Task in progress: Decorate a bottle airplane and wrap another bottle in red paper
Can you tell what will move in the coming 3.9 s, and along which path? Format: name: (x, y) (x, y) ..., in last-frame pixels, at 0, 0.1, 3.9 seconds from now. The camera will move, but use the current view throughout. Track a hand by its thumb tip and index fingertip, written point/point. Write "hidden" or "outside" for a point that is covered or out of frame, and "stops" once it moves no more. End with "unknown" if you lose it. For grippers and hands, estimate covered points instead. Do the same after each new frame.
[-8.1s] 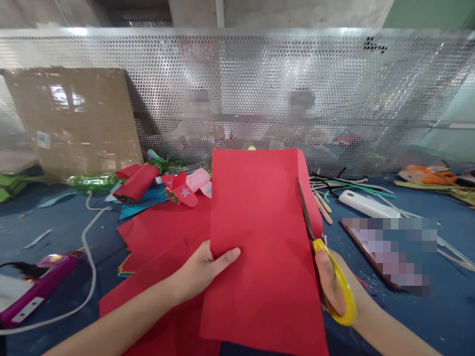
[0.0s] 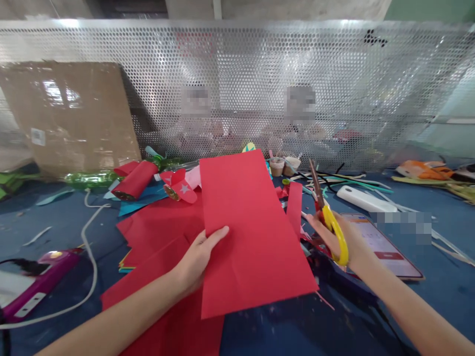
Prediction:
red paper sheet: (249, 235) (243, 222) (300, 249)
left hand: (231, 227)/(235, 226) (223, 221)/(228, 219) (232, 166)/(228, 158)

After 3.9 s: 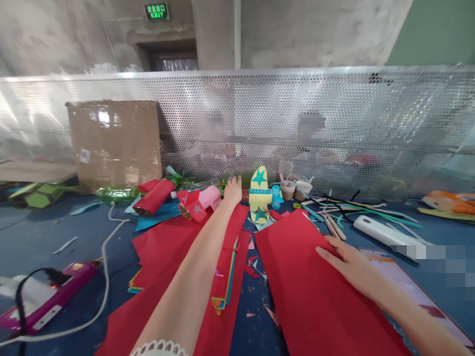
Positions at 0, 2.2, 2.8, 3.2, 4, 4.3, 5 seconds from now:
red paper sheet: (315, 287) (301, 304) (304, 317) (302, 318) (305, 313) stops
plastic bottle with green neck: (229, 185) hidden (280, 225) (283, 234) (286, 235) (287, 236) (289, 234)
right hand: (315, 246)/(313, 243) (309, 254)/(311, 260) (307, 251)/(310, 251) (312, 247)/(313, 232) (319, 247)/(315, 226) (321, 246)/(318, 229) (322, 244)/(322, 229)

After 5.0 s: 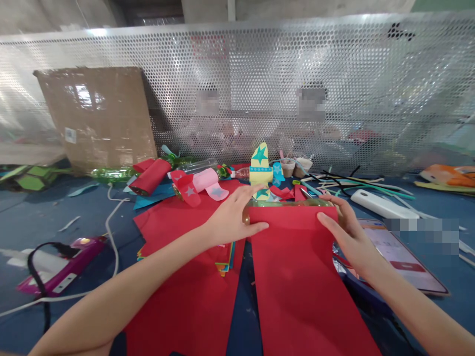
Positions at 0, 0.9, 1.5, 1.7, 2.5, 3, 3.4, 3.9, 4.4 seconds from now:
red paper sheet: (301, 272) (286, 273) (283, 268) (284, 267) (282, 267) (280, 263) (280, 261) (282, 260) (283, 251)
plastic bottle with green neck: (288, 205) (287, 219) (283, 218) (282, 218) (278, 220) (277, 221) (277, 218) (277, 218) (278, 214)
left hand: (266, 226)/(266, 189) (272, 243)/(270, 202) (263, 239)/(264, 194) (261, 234)/(266, 194) (256, 240)/(261, 193) (261, 244)/(264, 201) (255, 240)/(260, 199) (258, 236)/(260, 199) (260, 229)/(266, 191)
right hand: (320, 212)/(320, 199) (315, 217)/(314, 204) (307, 230)/(303, 210) (304, 236)/(302, 212) (303, 235)/(305, 211) (301, 239)/(300, 205) (299, 241)/(303, 205) (299, 239)/(303, 206) (308, 230)/(310, 200)

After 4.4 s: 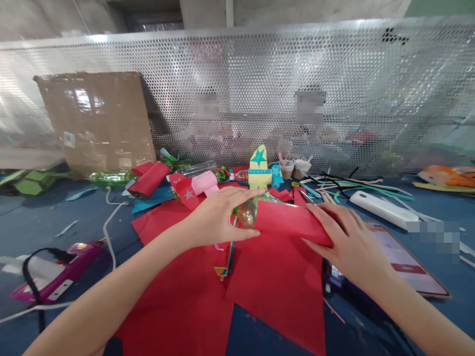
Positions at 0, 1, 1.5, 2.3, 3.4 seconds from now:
red paper sheet: (282, 255) (277, 243) (277, 238) (282, 219) (290, 245)
plastic bottle with green neck: (276, 218) (251, 217) (249, 215) (257, 215) (272, 224)
left hand: (258, 233)/(264, 194) (290, 246)/(286, 215) (281, 244)/(280, 225) (271, 222)/(267, 218) (285, 226)/(278, 207)
right hand: (307, 233)/(308, 202) (294, 259)/(316, 220) (298, 252)/(294, 225) (295, 245)/(289, 241) (313, 256)/(313, 261)

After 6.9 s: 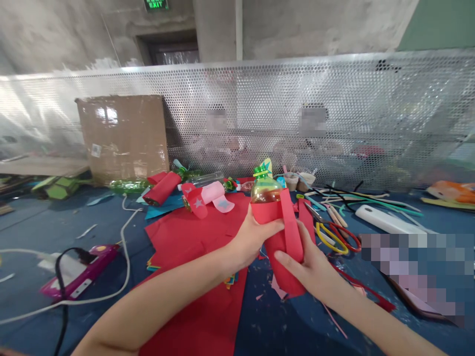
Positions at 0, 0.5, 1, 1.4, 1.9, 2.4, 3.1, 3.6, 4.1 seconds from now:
red paper sheet: (282, 242) (279, 242) (274, 241) (276, 245) (280, 253) (279, 248) (282, 246) (270, 234) (271, 235)
left hand: (291, 221)/(277, 207) (281, 211)/(267, 199) (274, 209)/(263, 200) (275, 212)/(265, 199) (280, 218)/(271, 210) (282, 218)/(271, 210) (276, 202)/(274, 198) unknown
right hand: (274, 248)/(281, 216) (291, 250)/(291, 213) (285, 257)/(286, 218) (293, 239)/(285, 213) (273, 257)/(282, 216) (263, 278)/(286, 213) (280, 257)/(289, 207) (289, 230)/(280, 213) (283, 233)/(281, 215)

